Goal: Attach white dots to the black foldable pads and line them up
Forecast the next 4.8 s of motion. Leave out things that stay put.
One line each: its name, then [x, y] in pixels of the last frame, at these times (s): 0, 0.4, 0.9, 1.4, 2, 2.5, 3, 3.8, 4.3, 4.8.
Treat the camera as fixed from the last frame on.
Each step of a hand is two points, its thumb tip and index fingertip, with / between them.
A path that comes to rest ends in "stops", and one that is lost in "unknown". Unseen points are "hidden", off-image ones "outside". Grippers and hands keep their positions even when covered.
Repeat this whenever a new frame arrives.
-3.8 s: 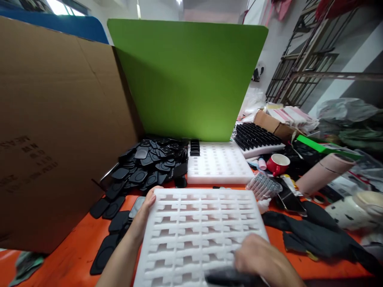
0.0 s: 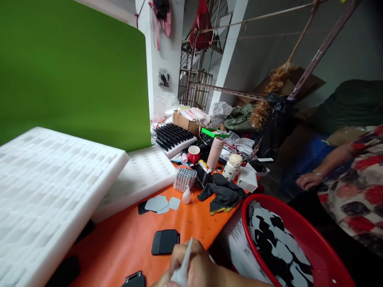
large translucent plastic bottle: hidden hidden [116, 241] [112, 248] stops
long nozzle cap: [186, 261] [198, 219] [202, 213] stops
small white squeeze bottle: [187, 197] [187, 197] [185, 196] [166, 229] outside outside outside outside [166, 272] outside
small white nozzle cap: [188, 189] [188, 189] [186, 190] [166, 219] [155, 262] outside [157, 286] [184, 275] [179, 256] [183, 269]
right hand: outside/[175, 279] [188, 233]/[200, 240] [188, 197]/[189, 190] [166, 225]/[173, 224] [140, 272]/[165, 272] outside [166, 280]/[166, 252] [165, 286]/[187, 285] [164, 264]/[183, 267] outside/[184, 283]

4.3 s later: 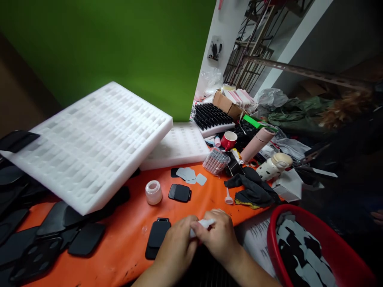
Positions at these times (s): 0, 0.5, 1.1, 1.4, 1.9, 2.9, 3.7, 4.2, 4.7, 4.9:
large translucent plastic bottle: [154, 192] [154, 192] [154, 192] [154, 192] [154, 192] [154, 192] [153, 193] [170, 204] [204, 237] [213, 233]
small white squeeze bottle: [195, 230] [200, 249] [195, 229] [195, 235] [196, 220] [193, 216] [192, 215] [193, 210] stops
small white nozzle cap: [207, 223] [210, 236] [204, 216] [203, 220] [201, 208] [203, 184] [208, 179] stops
left hand: [201, 236]/[203, 237] [210, 252]/[204, 252] [205, 244]/[205, 237] [194, 248]/[200, 245] [203, 226]/[203, 223] [193, 220]/[198, 214] [158, 197]/[145, 179] [172, 210]/[173, 193] [211, 254]/[205, 218] [203, 246]/[193, 212]
right hand: [195, 223]/[209, 234] [201, 248]/[212, 247] [204, 225]/[201, 220] [205, 223]/[199, 221] [199, 216]/[200, 214] [205, 187]/[199, 181] [203, 213]/[202, 197] [193, 215]/[193, 207] [197, 259]/[203, 221] [206, 244]/[210, 217]

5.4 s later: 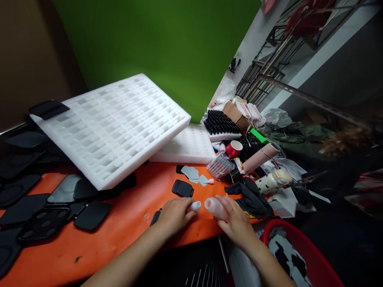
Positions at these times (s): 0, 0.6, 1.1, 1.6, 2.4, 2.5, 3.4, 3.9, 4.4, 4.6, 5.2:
right hand: [222, 216]/[217, 197] [224, 214]/[213, 196] [225, 213]/[213, 196] [224, 213]/[212, 195] [224, 211]/[211, 195] stops

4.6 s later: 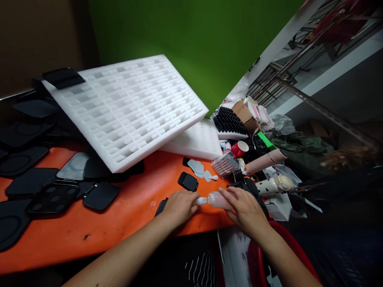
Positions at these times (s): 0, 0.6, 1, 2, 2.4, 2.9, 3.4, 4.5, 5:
large translucent plastic bottle: [220, 200] [222, 199] [222, 200] [221, 200] [222, 203] [222, 205] [228, 205] [224, 184] [224, 184]
small white squeeze bottle: [200, 201] [201, 201] [201, 201] [200, 201] [201, 201] [201, 201] [201, 201] [195, 193] [207, 208]
small white nozzle cap: [214, 178] [214, 178] [214, 178] [214, 178] [214, 178] [214, 178] [214, 178] hidden [213, 199]
left hand: [197, 206]/[197, 204] [199, 206]/[197, 205] [199, 205]/[197, 205] [200, 205]/[197, 205] [200, 205]/[198, 204] [200, 205]/[200, 204] [203, 203]/[200, 203] [202, 199]/[198, 194] [207, 213]/[210, 204]
right hand: [232, 207]/[220, 190] [232, 206]/[220, 189] [232, 205]/[220, 189] [230, 208]/[220, 191] [224, 213]/[218, 193] [222, 216]/[217, 195] [223, 215]/[223, 195] [223, 178]/[221, 175] [220, 205]/[213, 195]

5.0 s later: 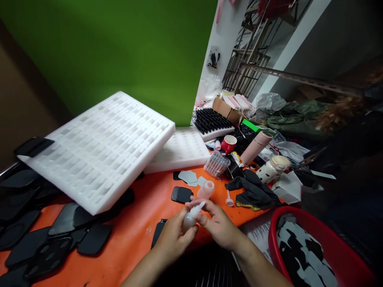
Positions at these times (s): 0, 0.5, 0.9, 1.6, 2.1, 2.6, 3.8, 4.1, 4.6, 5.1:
small white squeeze bottle: [190, 220] [184, 218] [181, 217] [179, 210] [179, 207] [179, 207] [178, 209] [177, 207] [177, 217] [173, 220]
small white nozzle cap: [199, 208] [193, 206] [190, 204] [189, 196] [190, 194] [189, 195] [189, 197] [188, 195] [187, 203] [181, 204]
left hand: [195, 225]/[197, 213] [190, 222]/[191, 219] [190, 220]/[189, 216] [189, 215]/[185, 214] [185, 210]/[185, 209] [188, 209]/[188, 205] [189, 214]/[189, 204] [186, 211]/[186, 202] [189, 224]/[192, 213] [189, 232]/[190, 219]
right hand: [196, 215]/[191, 206] [187, 214]/[188, 205] [189, 208]/[187, 205] [185, 202]/[184, 196] [185, 199]/[182, 195] [185, 201]/[182, 195] [185, 203]/[179, 196] [182, 203]/[178, 198] [179, 212]/[173, 208] [176, 215]/[168, 212]

